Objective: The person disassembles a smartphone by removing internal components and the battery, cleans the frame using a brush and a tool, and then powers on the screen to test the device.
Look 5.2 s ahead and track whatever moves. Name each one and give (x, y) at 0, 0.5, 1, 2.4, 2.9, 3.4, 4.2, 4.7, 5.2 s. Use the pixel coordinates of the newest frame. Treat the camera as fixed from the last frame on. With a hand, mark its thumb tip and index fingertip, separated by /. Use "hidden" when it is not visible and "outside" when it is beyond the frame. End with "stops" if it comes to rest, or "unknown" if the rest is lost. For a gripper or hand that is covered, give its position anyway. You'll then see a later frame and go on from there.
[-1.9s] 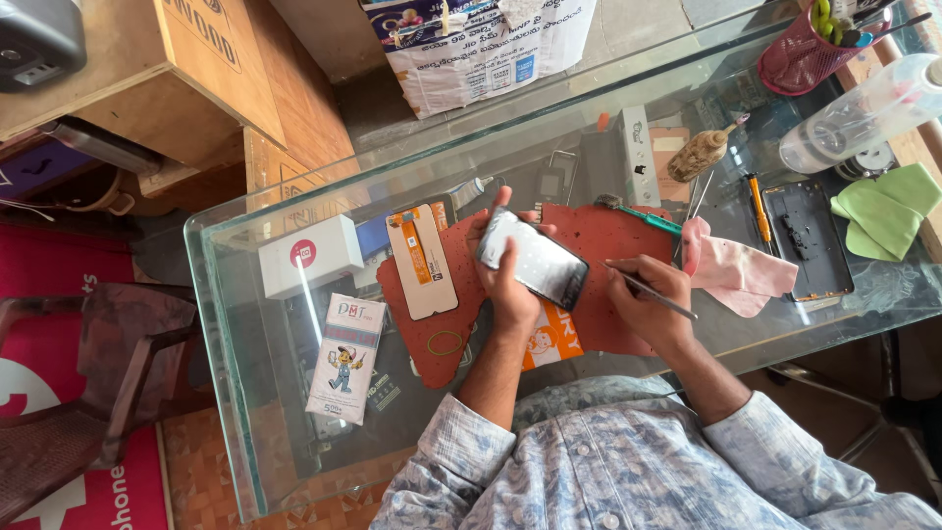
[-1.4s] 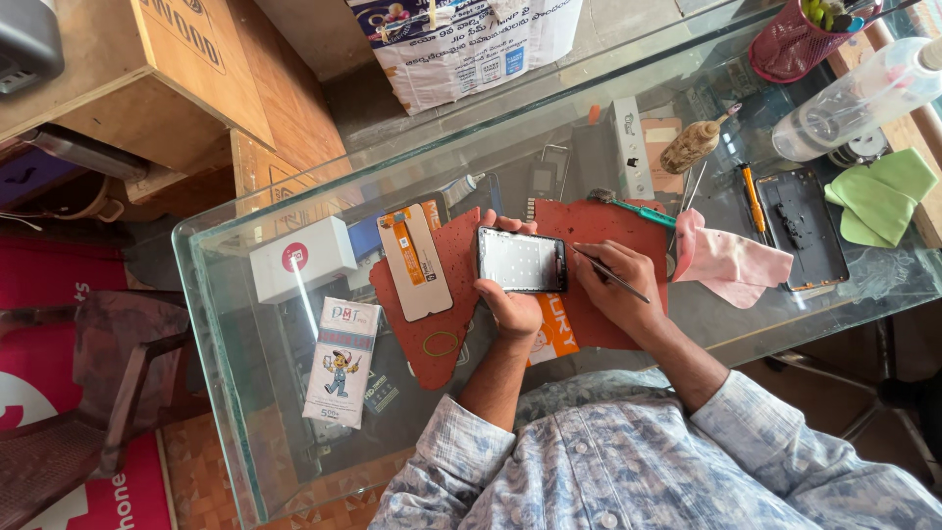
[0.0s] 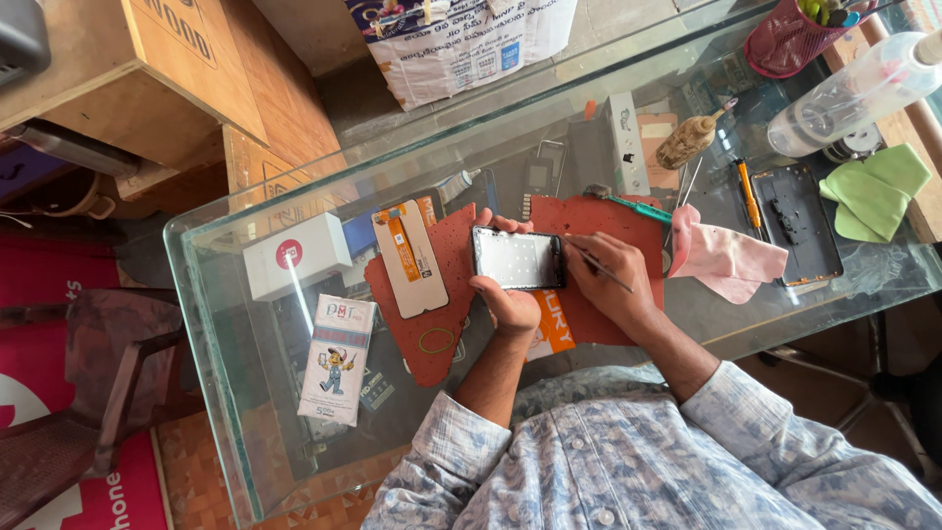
metal tweezers: (601, 268) (604, 272) (600, 273) (603, 271) (600, 270) (604, 271) (604, 271) (602, 273) (629, 301)
right hand: (567, 255)/(567, 240) (568, 256)/(567, 240) (566, 259)/(564, 241) (569, 253)/(570, 241) (568, 254)/(569, 242) (569, 249)/(571, 240) (570, 251)/(572, 244) (571, 260)/(575, 253) (589, 295)/(588, 286)

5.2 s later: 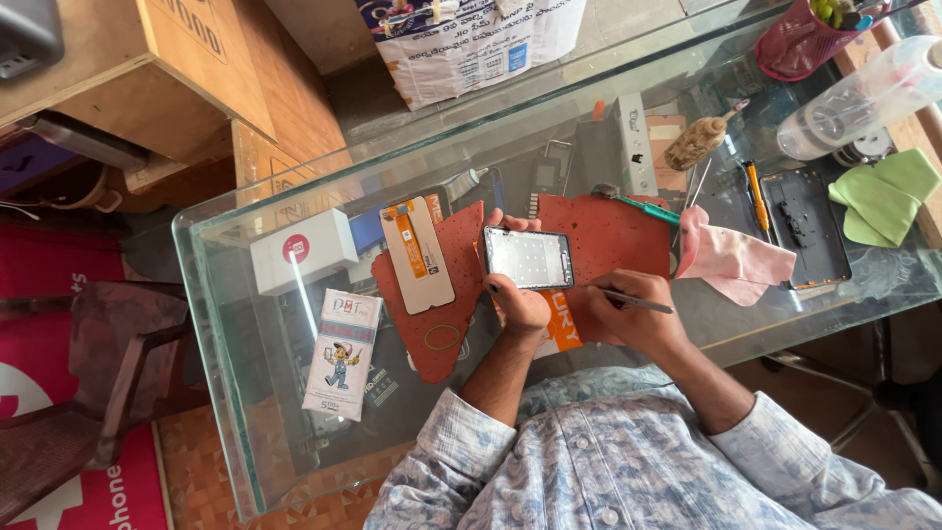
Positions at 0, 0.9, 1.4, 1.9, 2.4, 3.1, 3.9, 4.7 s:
opened smartphone frame: (527, 259) (562, 271) (562, 273) (563, 275) (562, 274) (535, 246) stops
metal tweezers: (633, 300) (612, 240) (612, 243) (609, 244) (620, 257) (654, 276) (631, 268) (625, 265)
left hand: (486, 281)/(499, 211) (556, 236)/(544, 223) (556, 237)/(547, 223) (557, 237)/(547, 226) (554, 238)/(544, 227) (516, 235)/(499, 236) (520, 258)/(482, 223) (521, 257)/(484, 223)
right hand: (593, 294)/(592, 285) (573, 225)/(568, 213) (572, 226)/(568, 214) (571, 225)/(569, 213) (586, 246)/(588, 237) (616, 256)/(614, 247) (596, 248)/(599, 239) (590, 244)/(592, 236)

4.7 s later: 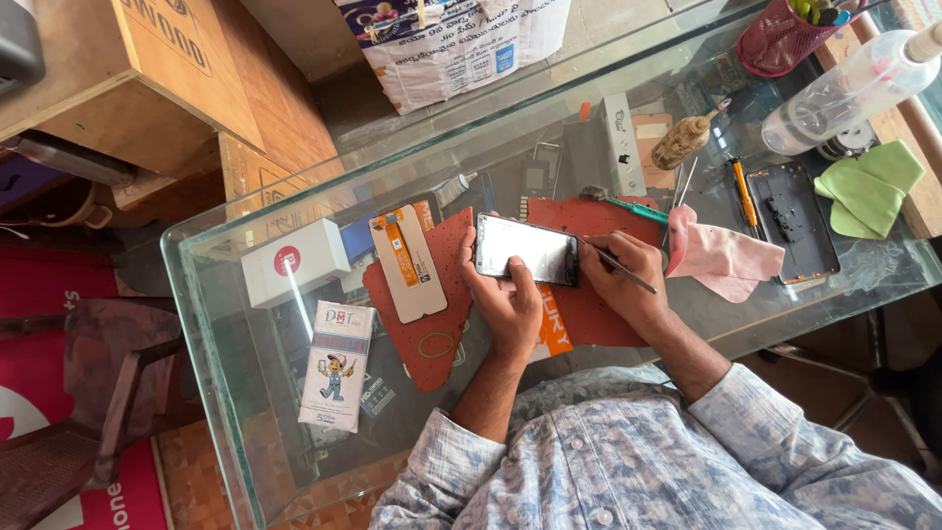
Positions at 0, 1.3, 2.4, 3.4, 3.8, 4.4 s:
opened smartphone frame: (527, 250) (519, 247) (556, 263) stops
metal tweezers: (620, 266) (647, 264) (608, 220) (606, 229) stops
left hand: (515, 261)/(477, 228) (488, 257)/(447, 237) (559, 260)/(546, 254) (561, 264)/(546, 241) stops
right hand: (583, 246)/(585, 238) (615, 266)/(611, 249) (576, 216)/(571, 212) stops

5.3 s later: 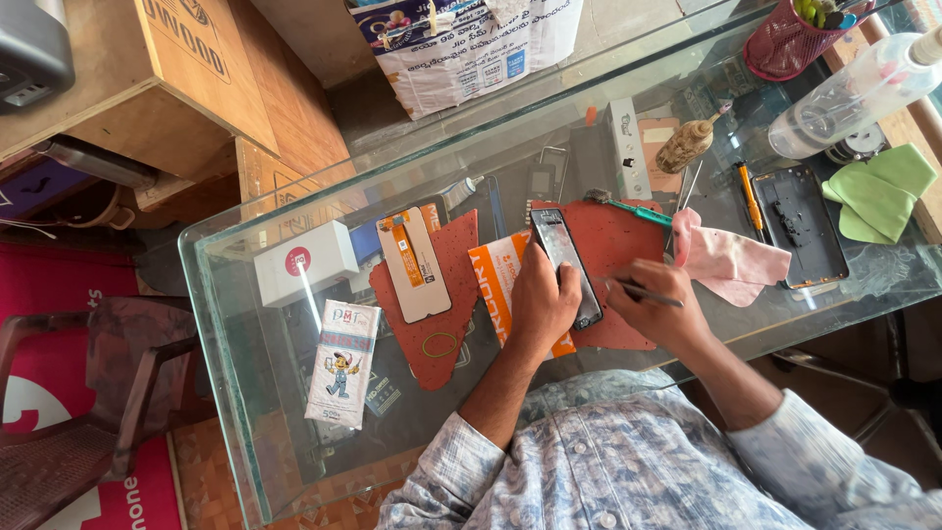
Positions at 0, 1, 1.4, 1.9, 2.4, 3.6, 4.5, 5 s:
metal tweezers: (645, 293) (627, 242) (623, 221) (615, 199) (618, 198) (626, 247) (653, 290) (647, 290)
right hand: (610, 285)/(614, 281) (592, 237)/(590, 220) (591, 222)/(590, 212) (589, 209)/(608, 193) (587, 211)/(606, 196) (596, 255)/(614, 244) (619, 299)/(630, 286) (615, 297)/(630, 289)

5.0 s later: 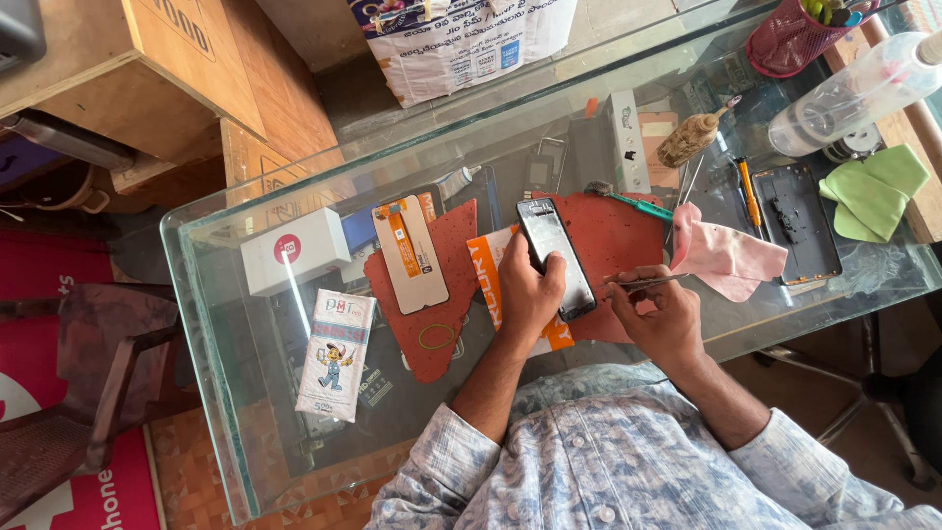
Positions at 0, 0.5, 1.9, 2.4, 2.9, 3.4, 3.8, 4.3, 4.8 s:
metal tweezers: (645, 281) (640, 284) (635, 249) (632, 250) (635, 248) (640, 255) (738, 247) (747, 177) (737, 202)
green toothbrush: (633, 203) (633, 203) (633, 203) (633, 203) (633, 203) (633, 203) (633, 203) (636, 206) (666, 151)
left hand: (553, 252)/(547, 241) (553, 252)/(549, 241) (545, 257)/(537, 227) (546, 258)/(538, 227) (546, 257)/(536, 225) (546, 256)/(536, 224) (536, 247)/(517, 231) (552, 238)/(531, 226) (540, 243)/(509, 232)
right hand: (612, 289)/(627, 280) (609, 290)/(619, 282) (604, 240)/(609, 235) (600, 240)/(609, 235) (609, 239)/(612, 231) (610, 243)/(615, 237) (727, 220)/(720, 199) (677, 222)/(670, 201) (660, 183)/(658, 159)

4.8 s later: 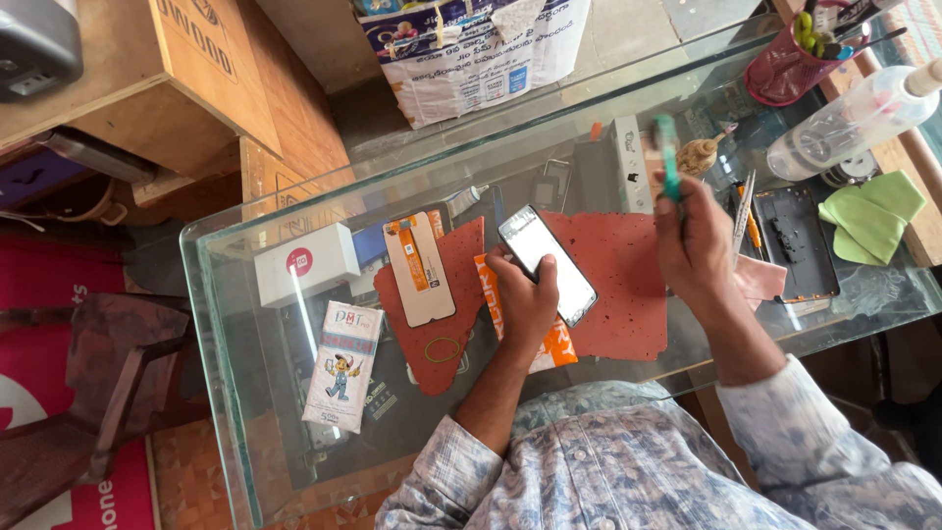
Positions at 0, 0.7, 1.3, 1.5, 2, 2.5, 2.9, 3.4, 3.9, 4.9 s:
green toothbrush: (670, 171) (629, 317) (600, 281) (597, 277) (594, 271) (580, 248) (593, 273) (567, 234) (545, 239) (546, 242)
left hand: (547, 258)/(517, 247) (546, 257)/(508, 234) (551, 252)/(515, 223) (549, 251)/(513, 223) (548, 253)/(514, 225) stops
right hand: (664, 201)/(662, 178) (656, 350)/(624, 299) (625, 315)/(593, 271) (621, 303)/(591, 259) (609, 291)/(585, 254) (591, 268)/(568, 233) (618, 298)/(585, 259) (573, 255)/(554, 217) (568, 266)/(538, 226) (562, 270)/(534, 231)

